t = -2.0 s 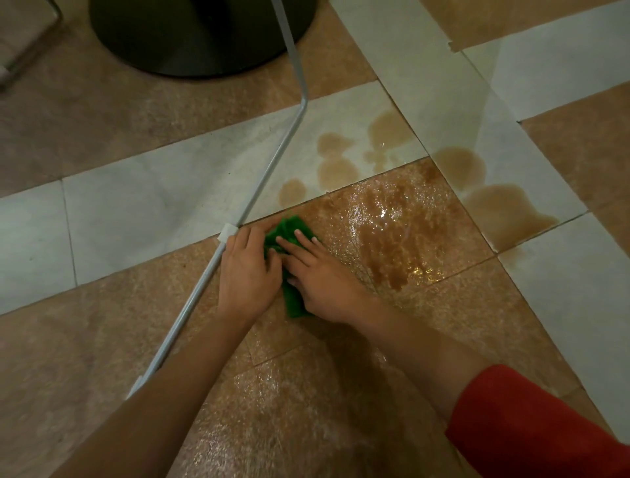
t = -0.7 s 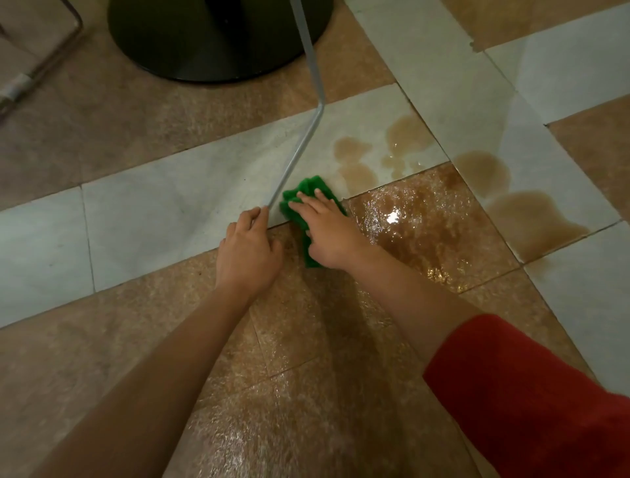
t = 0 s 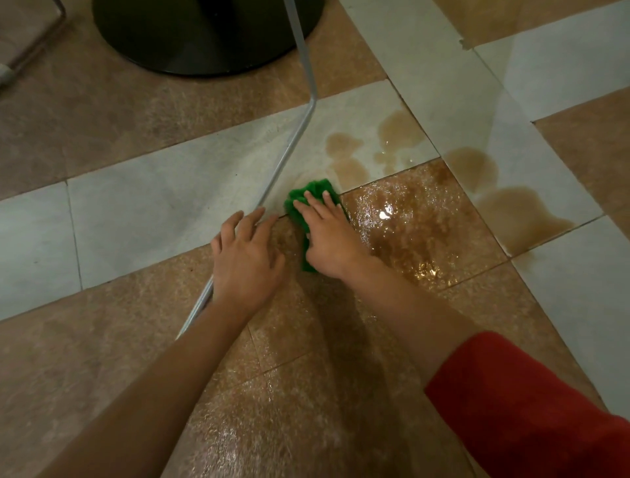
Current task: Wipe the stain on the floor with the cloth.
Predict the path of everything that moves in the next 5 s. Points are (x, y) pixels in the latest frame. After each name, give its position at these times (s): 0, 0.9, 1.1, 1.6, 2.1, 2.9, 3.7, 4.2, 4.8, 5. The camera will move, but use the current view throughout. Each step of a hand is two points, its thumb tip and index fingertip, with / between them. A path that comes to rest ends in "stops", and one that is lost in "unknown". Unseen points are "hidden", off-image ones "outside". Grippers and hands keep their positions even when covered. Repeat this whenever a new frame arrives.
green cloth: (313, 214) (292, 250) (293, 262) (288, 281) (304, 278) (332, 305) (363, 274) (410, 262) (439, 268) (430, 263)
left hand: (279, 249)/(272, 213) (254, 259)/(249, 221) (254, 260)/(248, 217) (254, 268)/(250, 230) (277, 279)/(272, 249) (314, 293)/(311, 261) (384, 280)/(365, 249) (426, 268)/(421, 230) (460, 279)/(445, 248) (445, 273)/(438, 240)
right hand: (307, 241)/(295, 192) (289, 285)/(268, 236) (289, 308)/(261, 261) (278, 325)/(252, 281) (299, 309)/(277, 266) (328, 329)/(314, 285) (432, 290)/(447, 250) (467, 291)/(481, 256) (482, 286)/(503, 248) (486, 289)/(511, 252)

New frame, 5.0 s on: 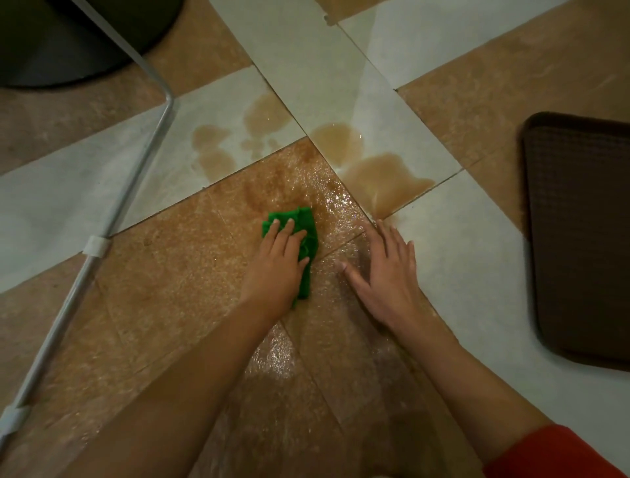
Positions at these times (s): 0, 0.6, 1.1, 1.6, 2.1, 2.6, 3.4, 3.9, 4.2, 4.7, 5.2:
green cloth: (292, 240) (327, 238) (325, 246) (333, 255) (342, 241) (337, 231) (274, 235) (264, 225) (285, 234) (296, 248) (229, 249)
left hand: (306, 248)/(299, 217) (343, 258)/(335, 228) (338, 267)/(332, 239) (338, 276)/(334, 257) (351, 256)/(351, 226) (348, 245)/(349, 214) (286, 257)/(283, 229) (275, 235)/(271, 204) (288, 256)/(291, 228) (303, 266)/(303, 238) (242, 259)/(236, 228)
right hand: (341, 256)/(366, 218) (353, 253)/(371, 221) (360, 256)/(377, 223) (366, 252)/(385, 219) (372, 255)/(393, 221) (374, 255)/(391, 223) (324, 253)/(334, 219) (312, 253)/(322, 219) (318, 247)/(327, 216) (334, 253)/(336, 224) (345, 273)/(349, 236)

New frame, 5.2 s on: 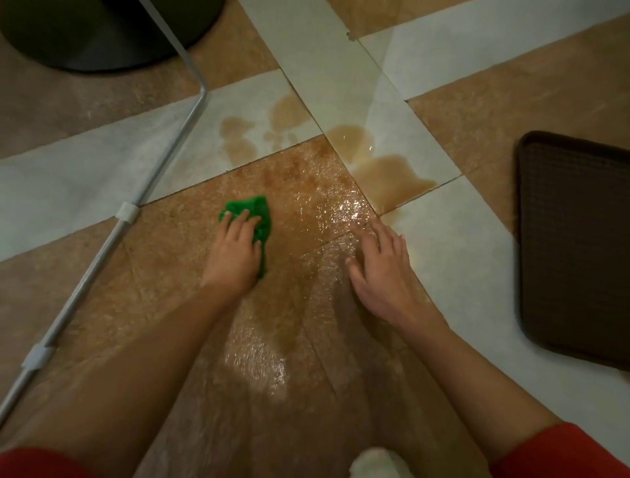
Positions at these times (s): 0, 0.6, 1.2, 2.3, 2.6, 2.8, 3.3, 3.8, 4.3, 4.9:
green cloth: (246, 225) (289, 230) (355, 231) (413, 228) (415, 211) (428, 236) (429, 216) (424, 216) (436, 216) (443, 200)
left hand: (257, 234)/(253, 208) (308, 242)/(305, 214) (364, 248)/(366, 221) (422, 248)/(422, 227) (427, 227)/(426, 202) (433, 259)/(431, 240) (439, 234)/(434, 215) (434, 231)/(435, 205) (448, 236)/(445, 217) (450, 222)/(448, 209)
right hand: (349, 253)/(355, 221) (340, 252)/(347, 220) (402, 241)/(413, 216) (440, 241)/(453, 219) (450, 240)/(464, 218) (456, 238)/(469, 216) (467, 237)/(480, 218) (467, 241)/(478, 223) (469, 228)/(476, 211) (481, 217)/(484, 207)

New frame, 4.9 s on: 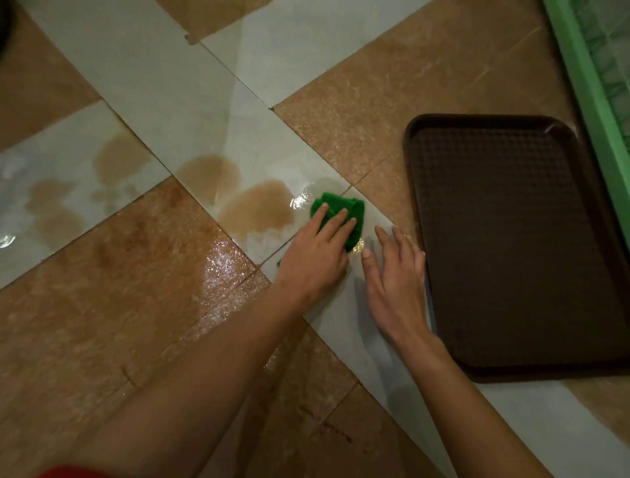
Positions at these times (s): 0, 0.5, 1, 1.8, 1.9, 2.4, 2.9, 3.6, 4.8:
green cloth: (334, 224) (317, 214) (298, 206) (264, 218) (269, 214) (262, 213) (290, 193) (294, 200) (350, 240)
left hand: (344, 251)/(345, 230) (333, 237)/(335, 218) (313, 224)/(316, 192) (282, 234)/(280, 202) (284, 229)/(286, 197) (277, 233)/(278, 203) (305, 212)/(306, 187) (313, 218)/(320, 192) (360, 275)/(372, 250)
right hand: (367, 248)/(377, 224) (365, 247)/(371, 224) (340, 250)/(347, 225) (325, 249)/(331, 222) (321, 252)/(328, 225) (311, 254)/(324, 225) (328, 248)/(342, 220) (355, 249)/(363, 224) (371, 248)/(384, 222)

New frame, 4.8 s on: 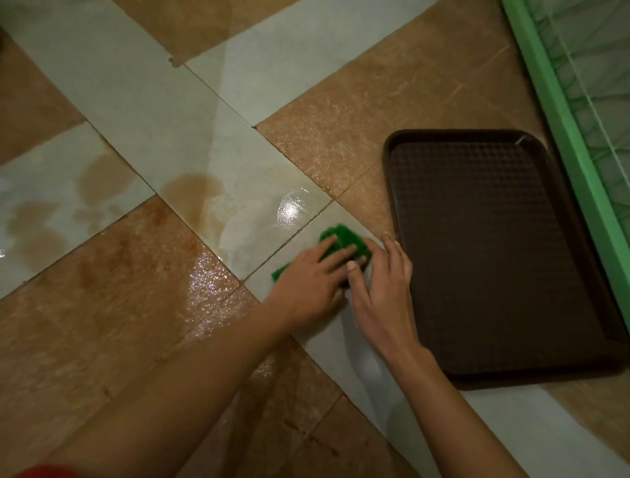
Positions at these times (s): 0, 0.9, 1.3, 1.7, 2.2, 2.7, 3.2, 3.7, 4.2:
green cloth: (333, 253) (323, 288) (320, 297) (307, 289) (338, 286) (328, 266) (308, 206) (289, 178) (251, 201)
left hand: (342, 288)/(354, 263) (338, 327)/(349, 295) (343, 336)/(354, 305) (323, 321)/(337, 283) (358, 320)/(373, 283) (330, 301)/(346, 275) (322, 222)/(332, 194) (302, 196)/(305, 164) (263, 216)/(266, 181)
right hand: (350, 261)/(364, 235) (349, 273)/(359, 250) (343, 272)/(348, 248) (340, 285)/(350, 262) (373, 271)/(384, 249) (352, 278)/(362, 253) (323, 272)/(331, 246) (330, 257)/(338, 237) (312, 237)/(323, 216)

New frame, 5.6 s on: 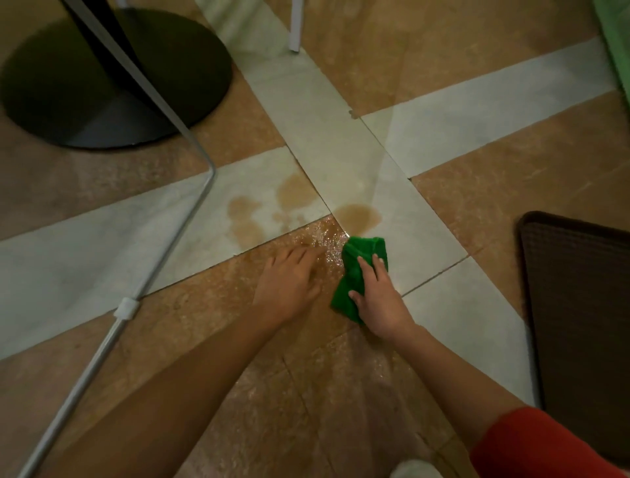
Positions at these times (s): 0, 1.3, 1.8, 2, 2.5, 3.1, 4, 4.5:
green cloth: (361, 271) (313, 271) (309, 261) (316, 240) (295, 239) (270, 257) (237, 266) (210, 271)
left hand: (322, 275)/(323, 238) (293, 264)/(291, 235) (285, 264)/(280, 234) (267, 272)/(258, 241) (243, 277)/(239, 245) (229, 277)/(224, 242) (203, 300)/(194, 259) (184, 293)/(178, 262)
right hand: (350, 289)/(362, 252) (314, 290)/(303, 261) (317, 286)/(300, 249) (313, 268)/(305, 225) (297, 268)/(283, 224) (277, 285)/(257, 245) (243, 296)/(218, 251) (221, 306)/(184, 270)

